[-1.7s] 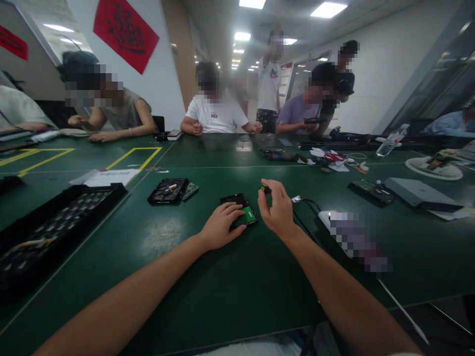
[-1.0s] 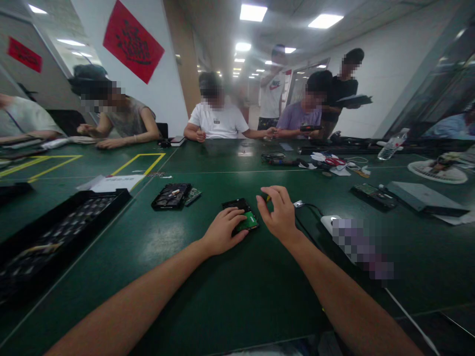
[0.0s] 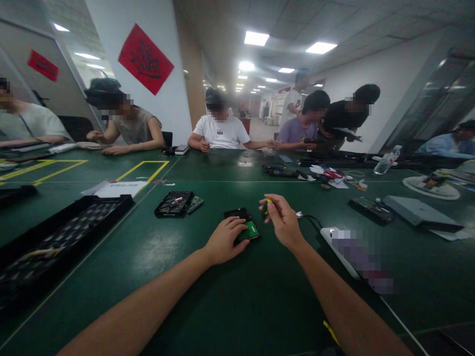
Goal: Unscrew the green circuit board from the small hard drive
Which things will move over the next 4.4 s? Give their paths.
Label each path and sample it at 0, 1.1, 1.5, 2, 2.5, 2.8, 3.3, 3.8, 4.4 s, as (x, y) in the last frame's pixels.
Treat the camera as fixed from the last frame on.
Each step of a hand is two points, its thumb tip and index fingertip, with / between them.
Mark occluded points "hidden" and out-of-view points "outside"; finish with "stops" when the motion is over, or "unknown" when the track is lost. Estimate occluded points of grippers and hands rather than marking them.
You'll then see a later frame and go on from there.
yellow and black screwdriver: (268, 206) (270, 212) (271, 215) (269, 212) (271, 216) (269, 214) (270, 212) (274, 209) (278, 200)
right hand: (269, 204)/(265, 196) (277, 203)/(268, 203) (274, 204)/(270, 206) (277, 201)/(266, 204) (276, 203)/(266, 211) (272, 205)/(265, 210) (274, 204)/(266, 209) (280, 203)/(269, 206) (277, 201)/(276, 195)

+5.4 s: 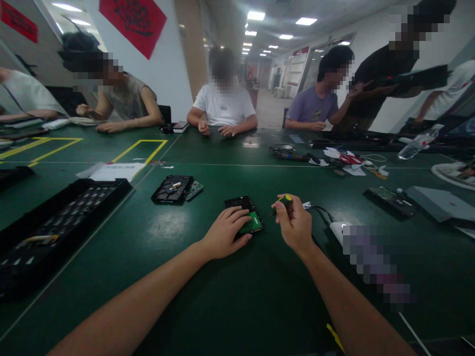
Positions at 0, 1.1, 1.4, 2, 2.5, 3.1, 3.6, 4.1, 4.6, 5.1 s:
yellow and black screwdriver: (284, 202) (289, 200) (294, 199) (292, 200) (286, 203) (282, 204) (284, 208) (282, 209) (281, 206) (275, 207)
right hand: (277, 204)/(278, 196) (280, 201)/(282, 191) (286, 198)/(287, 188) (284, 203)/(287, 191) (277, 206)/(280, 195) (274, 207)/(277, 196) (273, 209)/(277, 197) (271, 210)/(274, 197) (272, 209)/(273, 194) (273, 211)/(277, 186)

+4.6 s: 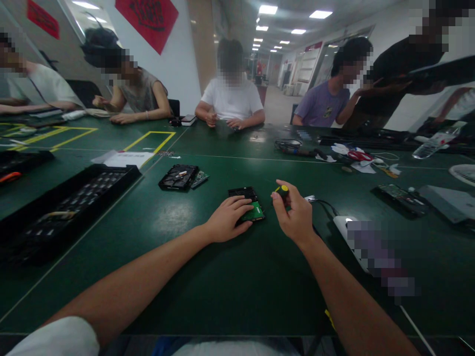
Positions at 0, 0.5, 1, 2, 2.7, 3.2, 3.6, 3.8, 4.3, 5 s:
yellow and black screwdriver: (283, 193) (277, 193) (277, 193) (277, 199) (276, 196) (280, 195) (281, 189) (279, 192) (273, 186) (271, 190)
right hand: (274, 195)/(276, 181) (275, 197)/(280, 173) (276, 197)/(275, 182) (277, 199)/(269, 182) (276, 198)/(274, 184) (275, 199)/(275, 181) (278, 196)/(280, 178) (274, 198)/(277, 181) (274, 191)/(271, 176) (273, 180)/(268, 177)

